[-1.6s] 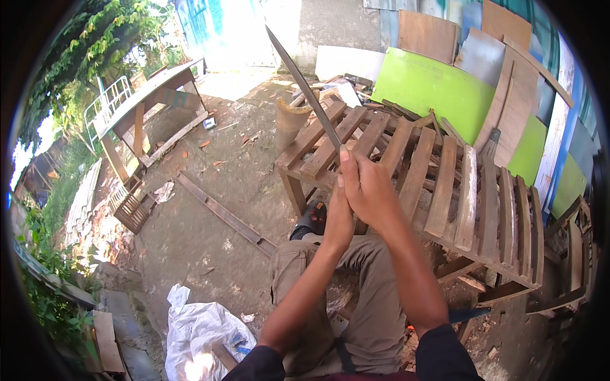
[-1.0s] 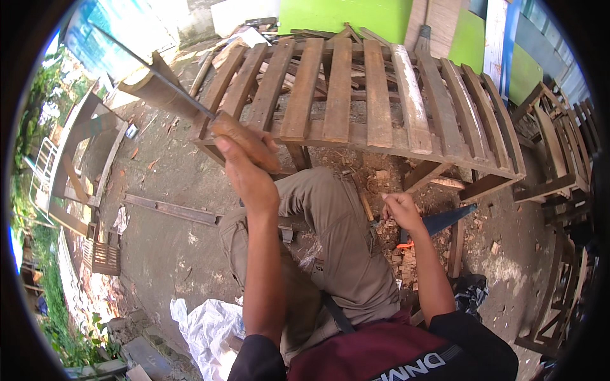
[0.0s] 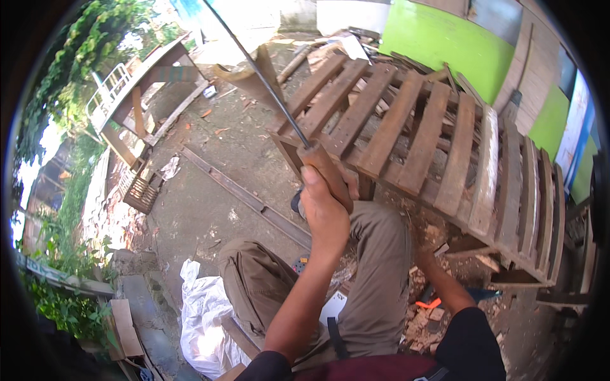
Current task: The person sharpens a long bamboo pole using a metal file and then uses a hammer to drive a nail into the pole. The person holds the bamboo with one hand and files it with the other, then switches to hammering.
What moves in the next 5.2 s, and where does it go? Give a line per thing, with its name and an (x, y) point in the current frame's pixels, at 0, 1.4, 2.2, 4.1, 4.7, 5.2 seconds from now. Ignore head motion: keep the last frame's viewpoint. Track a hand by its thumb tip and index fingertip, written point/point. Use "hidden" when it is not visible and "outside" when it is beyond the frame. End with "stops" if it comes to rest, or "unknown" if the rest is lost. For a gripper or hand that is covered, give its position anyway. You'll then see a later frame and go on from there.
long knife with wooden handle: (286, 112) (277, 95) (278, 96) (281, 111) (153, 154) (129, 107)
claw hammer with wooden handle: hidden (374, 61) (310, 83) (373, 152) (337, 130) (167, 35)
thick bamboo pole: (255, 84) (235, 106) (236, 104) (238, 113) (152, 155) (162, 130)
left hand: (297, 172)/(335, 175) (311, 156)/(341, 183) (314, 160)/(340, 188) (299, 172)/(316, 196) (176, 219)/(204, 235) (121, 166)/(134, 173)
right hand: (415, 262)/(416, 257) (357, 140)/(352, 142) (330, 133)/(343, 140) (355, 194)/(350, 204) (311, 162)/(315, 172) (163, 108)/(202, 92)

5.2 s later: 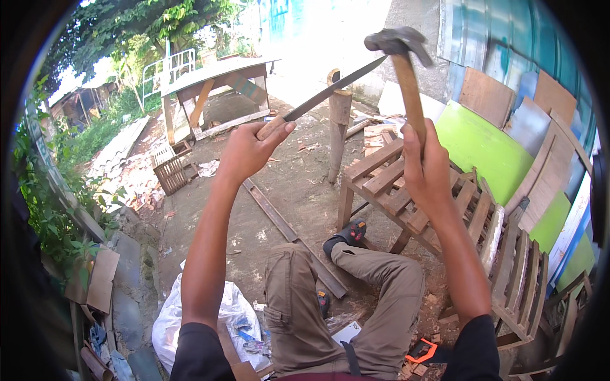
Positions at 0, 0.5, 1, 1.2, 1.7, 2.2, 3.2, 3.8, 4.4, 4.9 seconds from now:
long knife with wooden handle: (322, 95) (335, 85) (336, 81) (337, 79) (344, 79) (349, 82) (354, 83) (358, 86) stops
claw hammer with wooden handle: (410, 93) (419, 56) (388, 80) (406, 59) (403, 70) (399, 82) (430, 63) (433, 67) (432, 78) (454, 70)
thick bamboo pole: (337, 129) (342, 129) (344, 129) (344, 126) (348, 125) (350, 128) (352, 130) stops
left hand: (295, 127)/(276, 140) (314, 107)/(291, 113) (315, 100)/(287, 108) (318, 100)/(290, 109) (325, 99)/(297, 108) (325, 103)/(304, 104) (334, 101)/(307, 105) (336, 103)/(311, 107) (347, 107)/(317, 116) (345, 106)/(314, 114)
right hand: (409, 130)/(407, 133) (411, 91)/(413, 103) (397, 97)/(406, 111) (405, 88)/(409, 105) (414, 90)/(419, 111) (414, 100)/(422, 119) (432, 92)/(433, 112) (427, 98)/(430, 119) (428, 107)/(430, 125) (443, 100)/(441, 120)

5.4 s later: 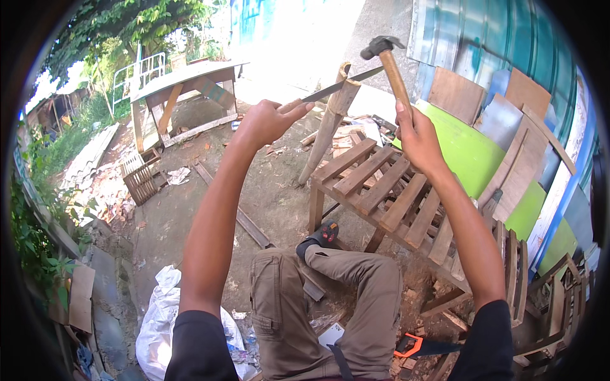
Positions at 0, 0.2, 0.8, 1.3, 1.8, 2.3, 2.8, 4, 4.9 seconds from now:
long knife with wooden handle: (329, 90) (326, 91) (325, 94) (329, 99) (336, 98) (341, 103) (345, 107) stops
claw hammer with wooden handle: (395, 80) (383, 89) (391, 85) (394, 90) (407, 92) (435, 86) (433, 95) (421, 100) (396, 115)
thick bamboo pole: (325, 133) (323, 134) (321, 133) (321, 135) (327, 137) (328, 141) (331, 141) stops
left hand: (314, 108)/(282, 119) (311, 107)/(279, 119) (309, 111)/(277, 121) (318, 114)/(284, 134) (319, 115)/(285, 133) (329, 117)/(292, 136) (337, 122)/(297, 139) (335, 123)/(297, 142) (332, 126)/(297, 140)
right hand: (399, 105)/(398, 122) (394, 106)/(395, 125) (401, 105)/(403, 127) (408, 107)/(411, 127) (411, 115)/(410, 133) (418, 116)/(417, 134) (421, 124)/(420, 142) (413, 125)/(412, 147) (403, 126)/(403, 146)

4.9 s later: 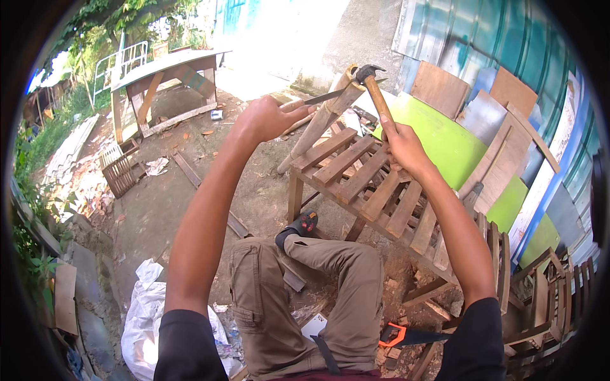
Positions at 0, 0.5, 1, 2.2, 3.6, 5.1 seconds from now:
claw hammer with wooden handle: (379, 103) (408, 95) (414, 84) (386, 103) (383, 101) (409, 89)
right hand: (386, 114)/(386, 134) (400, 117)/(397, 138) (403, 111)/(400, 131) (396, 115)/(393, 135) (390, 117)/(387, 139) (396, 111)/(389, 131)

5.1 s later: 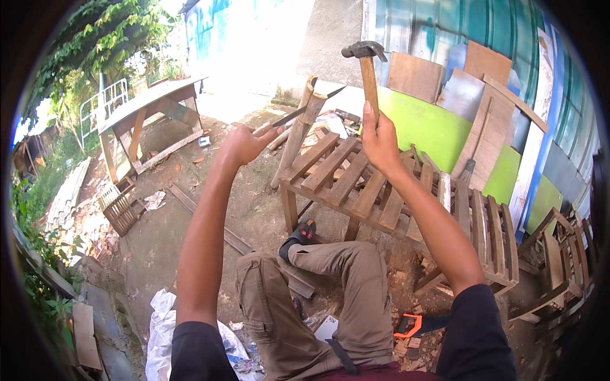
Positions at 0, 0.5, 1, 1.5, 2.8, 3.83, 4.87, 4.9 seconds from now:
claw hammer with wooden handle: (370, 86) (370, 83) (361, 95) (350, 106) (374, 154) (358, 118) (374, 135) (351, 139)
thick bamboo pole: (294, 142) (290, 143) (290, 144) (298, 139) (303, 123) (299, 124) (300, 129) (301, 130)
left hand: (282, 132)/(250, 148) (281, 130)/(252, 145) (282, 134)/(252, 151) (281, 134)/(250, 145) (253, 131)/(250, 126) (252, 129)/(247, 129) stops
right hand: (361, 110)/(360, 130) (362, 110)/(363, 130) (364, 108)/(366, 133) (350, 119)/(358, 139) (367, 182)/(348, 193) (364, 141)/(355, 166) (372, 150)/(360, 173) (364, 157)/(356, 180)

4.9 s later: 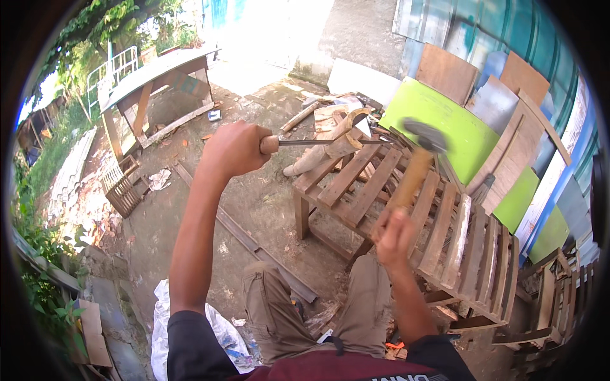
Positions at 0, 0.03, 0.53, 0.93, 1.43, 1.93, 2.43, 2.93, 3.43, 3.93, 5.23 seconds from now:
claw hammer with wooden handle: (411, 181) (382, 176) (393, 169) (402, 171) (446, 186) (421, 198) (369, 185) (402, 167) (434, 175) (434, 190) (374, 184)
right hand: (406, 203)/(386, 221) (394, 205)/(379, 223) (396, 200)/(380, 222) (402, 206)/(382, 229) (420, 217)/(391, 234) (399, 218)/(378, 226) (380, 214)/(367, 235) (401, 205)/(380, 223) (408, 213)/(383, 221) (399, 212)/(379, 215) (384, 218)/(366, 226)

